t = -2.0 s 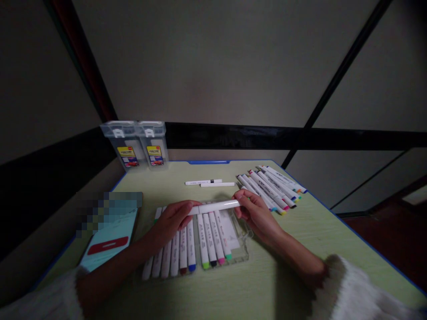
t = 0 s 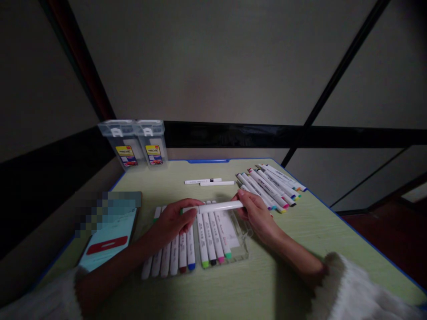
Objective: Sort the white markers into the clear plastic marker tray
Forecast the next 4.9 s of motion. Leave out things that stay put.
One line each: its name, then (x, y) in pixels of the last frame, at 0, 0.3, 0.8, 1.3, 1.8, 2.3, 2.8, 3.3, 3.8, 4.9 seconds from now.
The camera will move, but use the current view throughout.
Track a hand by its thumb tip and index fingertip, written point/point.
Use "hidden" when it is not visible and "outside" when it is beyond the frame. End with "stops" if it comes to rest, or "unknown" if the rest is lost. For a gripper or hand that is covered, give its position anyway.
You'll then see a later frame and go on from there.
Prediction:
left hand: (198, 210)/(203, 209) (198, 211)/(198, 210) (198, 212)/(198, 214) (196, 208)/(195, 225) (194, 206)/(187, 236) (197, 209)/(194, 226) (197, 208)/(193, 225) (196, 208)/(190, 227) (196, 207)/(190, 228) (196, 208)/(189, 233)
right hand: (238, 190)/(233, 206) (240, 189)/(235, 203) (240, 190)/(236, 204) (241, 189)/(236, 205) (240, 190)/(236, 206) (240, 190)/(237, 206) (236, 193)/(237, 206) stops

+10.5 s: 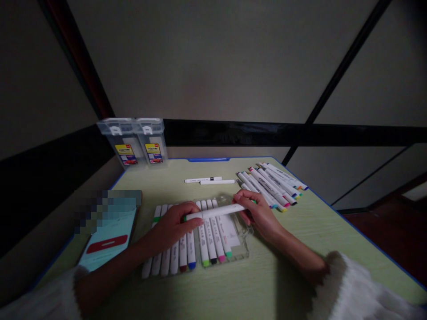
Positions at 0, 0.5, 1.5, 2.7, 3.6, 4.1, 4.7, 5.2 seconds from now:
left hand: (200, 220)/(199, 223) (200, 212)/(196, 223) (200, 216)/(204, 218) (199, 217)/(197, 212) (200, 213)/(198, 211) (199, 213)/(196, 216) (199, 216)/(198, 210) (200, 212)/(196, 220)

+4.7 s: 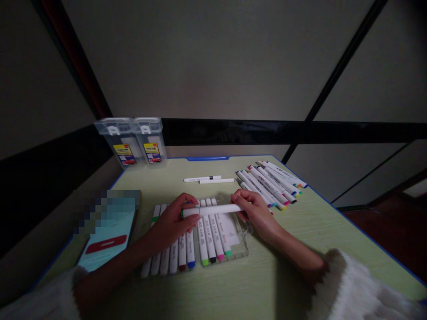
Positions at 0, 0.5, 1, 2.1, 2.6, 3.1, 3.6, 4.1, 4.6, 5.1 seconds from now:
left hand: (197, 216)/(197, 209) (198, 212)/(195, 219) (199, 215)/(198, 214) (199, 216)/(198, 222) (199, 216)/(198, 221) (199, 216)/(198, 222) (199, 216)/(198, 222) (199, 212)/(195, 225) (201, 218)/(199, 215) (199, 213)/(198, 214)

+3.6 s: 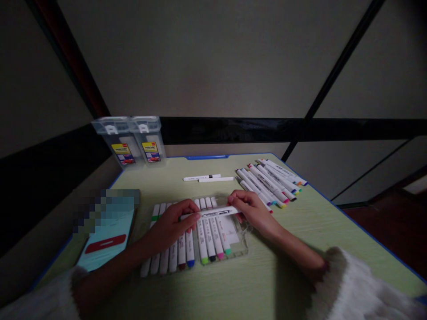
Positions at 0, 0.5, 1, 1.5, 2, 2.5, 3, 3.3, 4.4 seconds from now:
left hand: (198, 215)/(198, 221) (198, 211)/(194, 223) (200, 217)/(198, 214) (199, 211)/(197, 212) (199, 211)/(195, 221) stops

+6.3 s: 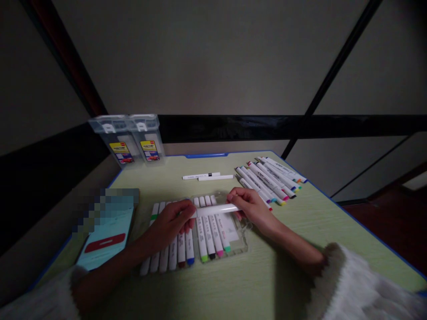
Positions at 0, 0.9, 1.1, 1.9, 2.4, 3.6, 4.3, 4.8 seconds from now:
left hand: (196, 207)/(192, 226) (199, 214)/(198, 218) (198, 214)/(198, 217) (198, 213)/(198, 218) (198, 213)/(198, 218) (198, 214)/(198, 219) (198, 211)/(197, 218) (198, 211)/(197, 211)

